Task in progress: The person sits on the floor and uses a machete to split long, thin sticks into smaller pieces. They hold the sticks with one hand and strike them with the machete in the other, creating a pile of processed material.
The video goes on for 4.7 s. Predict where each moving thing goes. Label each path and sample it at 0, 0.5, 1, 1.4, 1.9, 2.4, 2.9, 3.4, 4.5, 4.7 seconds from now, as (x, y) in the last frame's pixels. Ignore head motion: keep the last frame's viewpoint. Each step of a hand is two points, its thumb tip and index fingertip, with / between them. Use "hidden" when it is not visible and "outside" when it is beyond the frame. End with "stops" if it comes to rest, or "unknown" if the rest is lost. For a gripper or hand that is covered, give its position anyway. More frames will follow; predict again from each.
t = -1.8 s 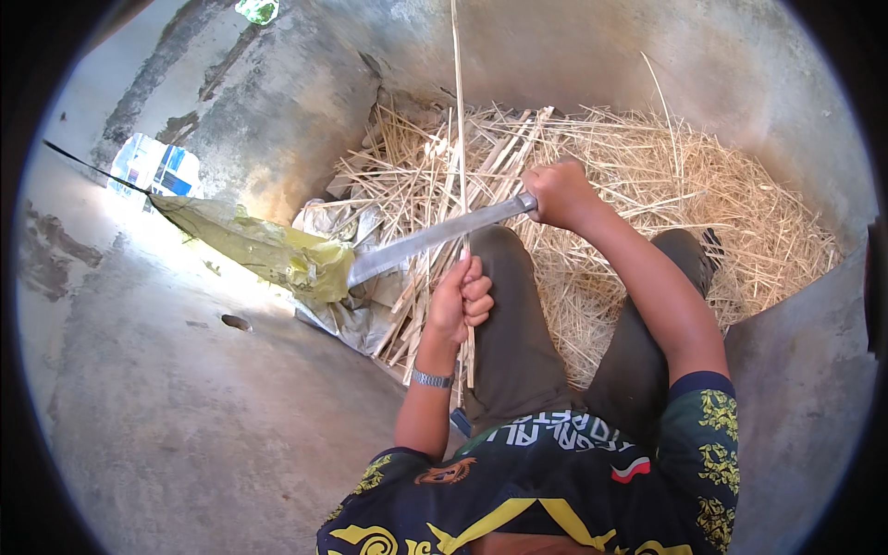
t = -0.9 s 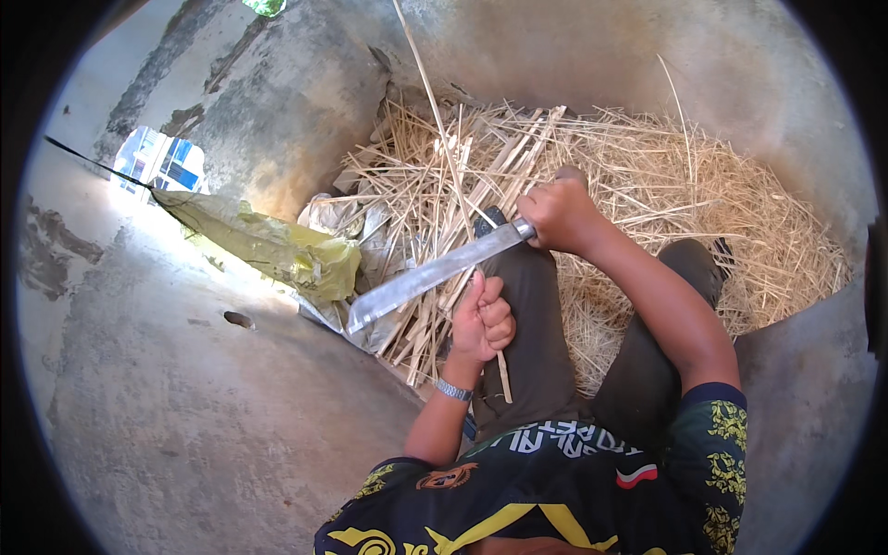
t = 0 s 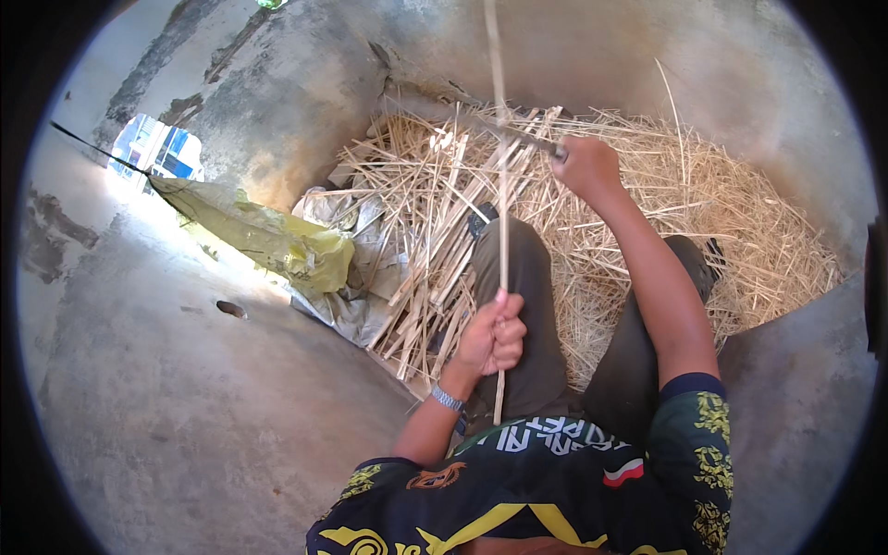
machete: (513, 133) (564, 80) (673, 64) (706, 76) (622, 113) (614, 116) (628, 135) (645, 144) (721, 175) (736, 160)
long thin bamboo stick: (504, 208) (545, 206) (621, 221) (621, 231) (595, 179) (568, 199) (567, 227) (573, 253) (620, 279) (633, 300)
left hand: (496, 289)/(496, 319) (501, 308)/(494, 342) (547, 339)/(534, 367) (560, 331)/(559, 361) (577, 210)/(579, 233) (554, 226)/(554, 248) (553, 244)/(551, 264) (560, 264)/(554, 281) (540, 351)/(526, 366) (551, 362)/(536, 378)
right hand: (556, 162)/(566, 163) (605, 126)/(615, 133) (662, 109)/(666, 132) (673, 104)/(664, 110) (627, 133)/(634, 143) (653, 150)/(658, 153) (650, 167)/(654, 170) (684, 180)/(689, 183) (745, 200)/(751, 203) (750, 207)/(754, 208)

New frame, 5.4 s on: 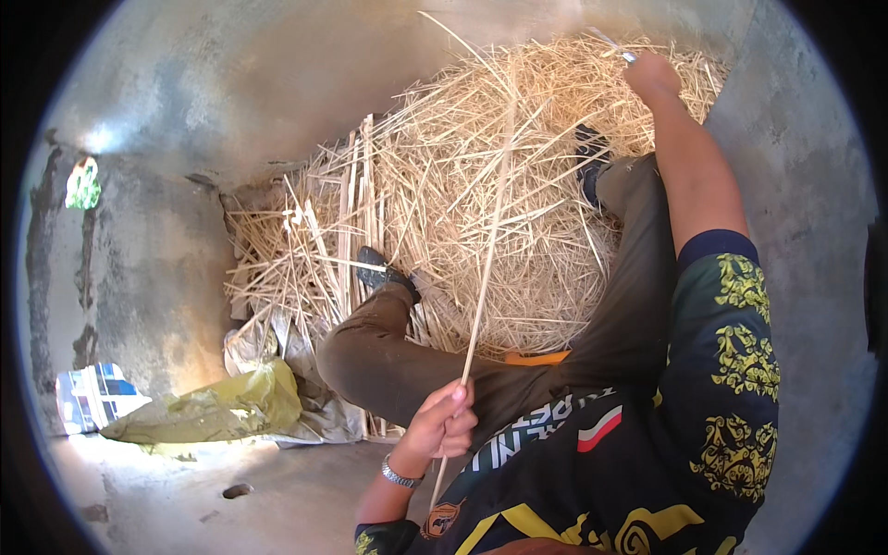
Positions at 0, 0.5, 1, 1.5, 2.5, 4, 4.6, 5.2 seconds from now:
machete: (615, 46) (524, 39) (455, 83) (470, 60) (556, 5) (495, 47) (545, 8) (499, 63)
long thin bamboo stick: (487, 271) (458, 200) (453, 193) (449, 200) (528, 192) (441, 179) (450, 194) (443, 225)
left hand: (457, 386)/(456, 408) (455, 318)/(457, 338) (451, 310)/(446, 327) (441, 320)/(437, 337) (496, 328)/(488, 338) (396, 333)/(391, 357) (393, 343)/(388, 367) (401, 349)/(397, 371)
right hand: (628, 72)/(634, 71) (552, 62)/(562, 68) (528, 76)/(533, 73) (529, 71)/(540, 73) (572, 43)/(580, 46) (578, 9)/(585, 11) (578, 47)/(584, 50) (571, 66)/(576, 67)

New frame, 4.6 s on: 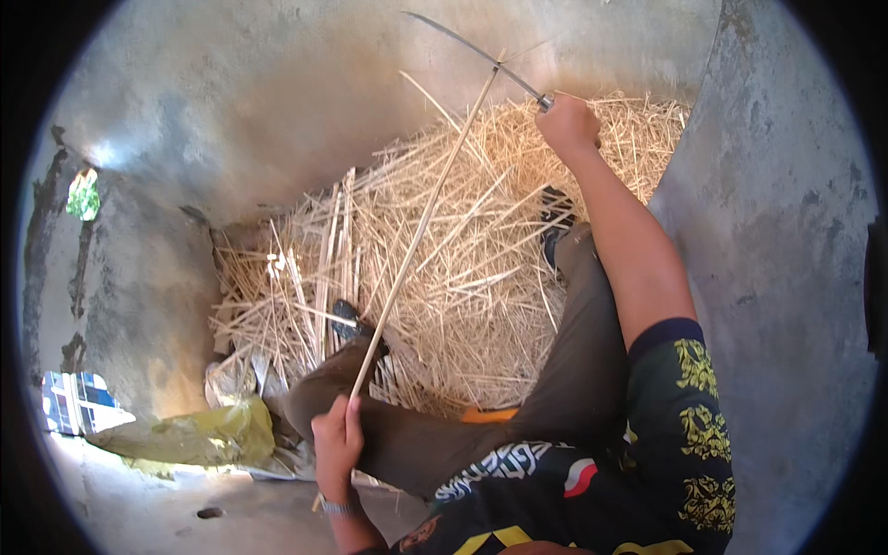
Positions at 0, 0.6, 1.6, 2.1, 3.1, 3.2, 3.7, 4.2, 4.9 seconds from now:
machete: (511, 75) (465, 132) (592, 76) (450, 166) (603, 107) (601, 116) (554, 133) (560, 155) (552, 150)
long thin bamboo stick: (408, 264) (402, 292) (333, 275) (450, 270) (482, 280) (418, 273) (275, 357) (183, 408) (427, 247)
left hand: (351, 396)/(347, 416) (359, 401)/(356, 420) (340, 396)/(356, 415) (419, 409)/(425, 429) (449, 423)/(468, 421) (411, 399)/(409, 363) (247, 303)/(251, 278) (178, 336)/(175, 324) (445, 259)/(410, 235)
right hand: (540, 115)/(546, 117) (533, 134)/(539, 134) (603, 128)/(611, 137) (511, 167)/(523, 171) (614, 147)/(623, 155) (616, 152)/(623, 162) (592, 158)/(599, 153) stops

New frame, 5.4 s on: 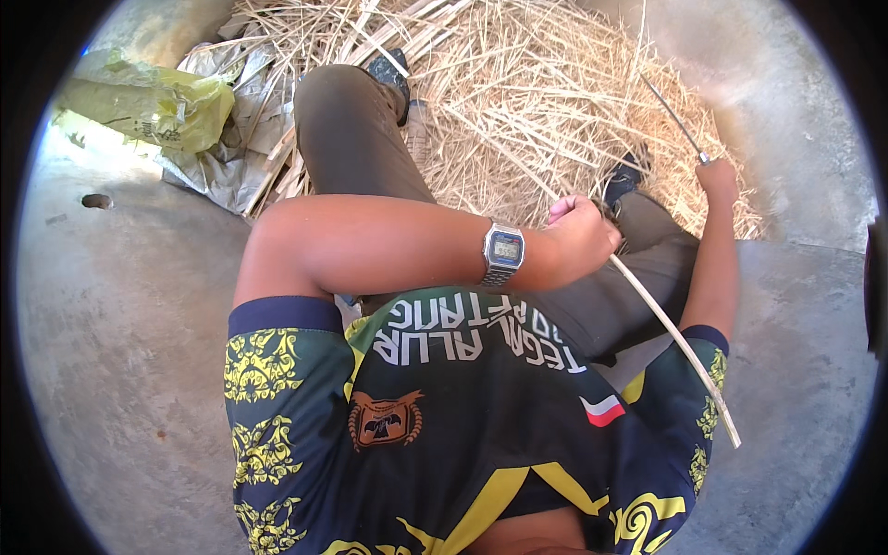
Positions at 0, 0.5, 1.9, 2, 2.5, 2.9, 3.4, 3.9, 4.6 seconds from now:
machete: (684, 130) (681, 134) (531, 112) (532, 115) (516, 106) (516, 106) (534, 108) (541, 104) (568, 102)
long thin bamboo stick: (599, 243) (605, 245) outside outside outside outside outside outside outside
left hand: (559, 242)/(586, 224) (592, 247)/(627, 223) unknown
right hand: (703, 169)/(711, 170) (701, 170)/(707, 171) (513, 160)/(514, 182) (513, 161)/(512, 182) (500, 161)/(504, 182) (501, 161)/(504, 185) (520, 162)/(518, 183) (525, 155)/(525, 181) (518, 153)/(512, 177)

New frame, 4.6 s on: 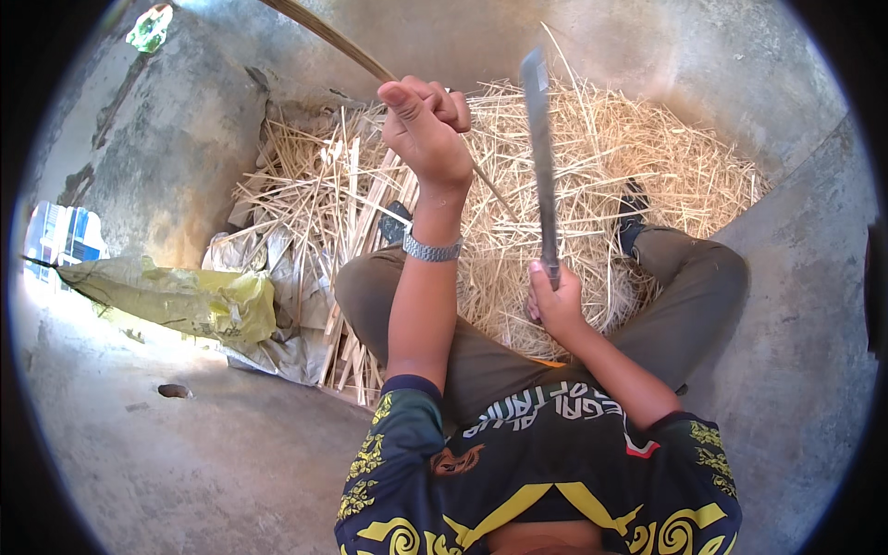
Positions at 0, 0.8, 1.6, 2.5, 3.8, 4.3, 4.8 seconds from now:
machete: (547, 201) (518, 205) (533, 207) (573, 176) (533, 233) (524, 244) (526, 245)
long thin bamboo stick: (423, 111) (398, 116) (395, 110) (377, 117) (412, 103) (397, 105) (370, 120)
left hand: (377, 93)/(427, 118) (354, 105)/(406, 123) (336, 94)/(388, 118) (330, 97)/(374, 118) (366, 75)/(413, 101) (356, 82)/(395, 112) (288, 101)/(354, 125)
right hand: (529, 266)/(533, 288) (528, 257)/(539, 278) (523, 264)/(526, 286) (552, 232)/(551, 261) (534, 279)/(542, 288) (524, 287)/(533, 300) (533, 284)/(536, 292)

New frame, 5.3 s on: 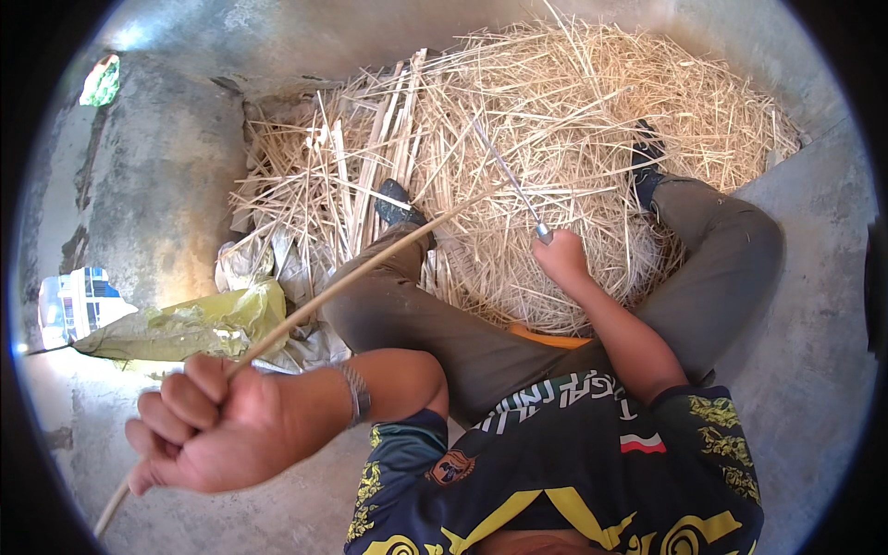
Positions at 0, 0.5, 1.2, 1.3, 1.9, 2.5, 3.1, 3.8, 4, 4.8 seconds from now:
machete: (522, 197) (522, 213) (517, 207) (510, 210) (520, 180) (550, 181) (540, 182) (547, 179) (531, 181) (449, 233)
long thin bamboo stick: (284, 327) (290, 374) (281, 344) (281, 347) (206, 255) (674, 308) (679, 310) (605, 187) (351, 142) (299, 176)
left hand: (131, 484)/(186, 452) (165, 543)/(204, 512) (147, 503)/(179, 473) (148, 506)/(180, 476) (126, 267)/(155, 237) (703, 305)/(715, 296) (684, 307)/(702, 297) (638, 173)/(648, 155) (320, 71)/(327, 89) (235, 171)/(295, 186)
right hand: (536, 242)/(545, 253) (536, 248)/(543, 261) (522, 236)/(525, 239) (521, 240)/(524, 241) (534, 237)/(541, 245) (549, 230)/(557, 235) (542, 237)/(549, 242) (545, 229)/(553, 238) (530, 233)/(540, 241) (490, 290)/(499, 299)

